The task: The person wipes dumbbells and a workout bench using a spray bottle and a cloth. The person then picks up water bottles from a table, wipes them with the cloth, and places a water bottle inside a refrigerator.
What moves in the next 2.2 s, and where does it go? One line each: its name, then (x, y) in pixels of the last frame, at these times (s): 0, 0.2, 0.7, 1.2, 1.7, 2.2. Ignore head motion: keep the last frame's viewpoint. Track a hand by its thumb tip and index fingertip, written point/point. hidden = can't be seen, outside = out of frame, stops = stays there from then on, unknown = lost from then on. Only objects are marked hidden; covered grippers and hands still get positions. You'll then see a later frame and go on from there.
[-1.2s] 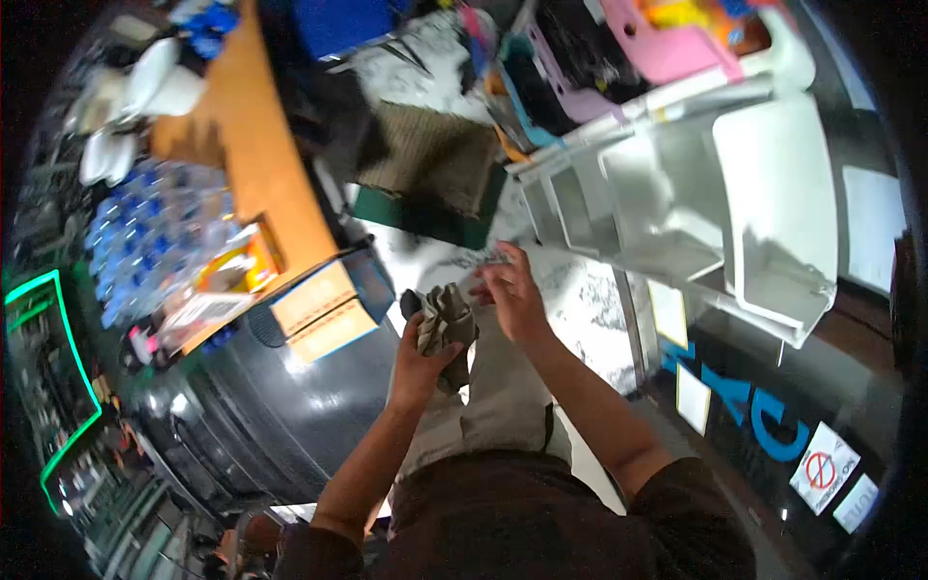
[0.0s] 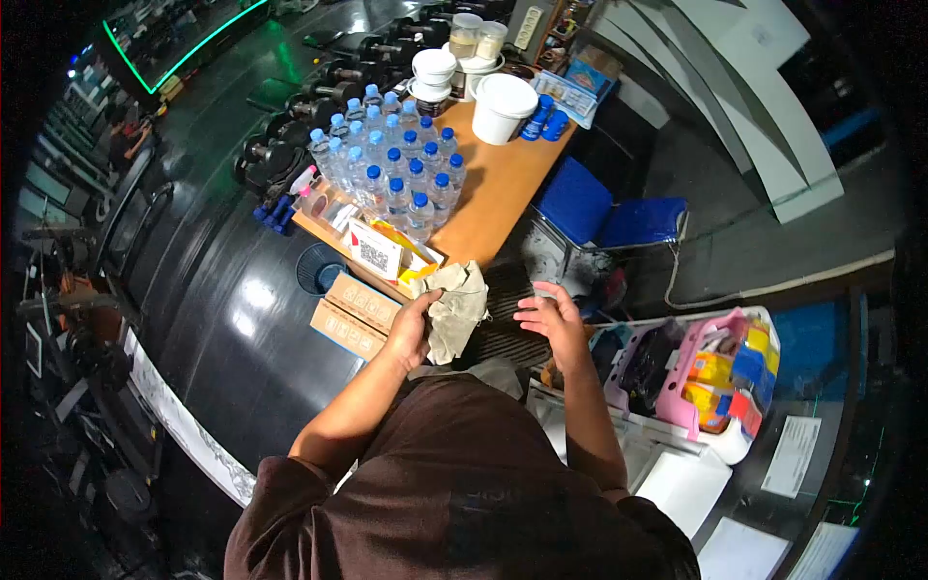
crumpled beige cloth: (454, 307) (439, 280) (433, 259) (457, 296) (443, 284) (420, 223)
clear water bottle with blue cap: (452, 177) (452, 177) (452, 177) (457, 174) (506, 170) (519, 213)
left hand: (436, 288)/(449, 286) (419, 266)/(435, 262) (408, 261)/(414, 252) (436, 307)/(436, 293) (420, 292)/(421, 277) (393, 229)/(396, 204)
right hand: (540, 293)/(534, 282) (531, 244)/(525, 237) (467, 183)/(468, 167) (448, 190)/(445, 169) (494, 165)/(486, 155) (504, 163)/(478, 208)

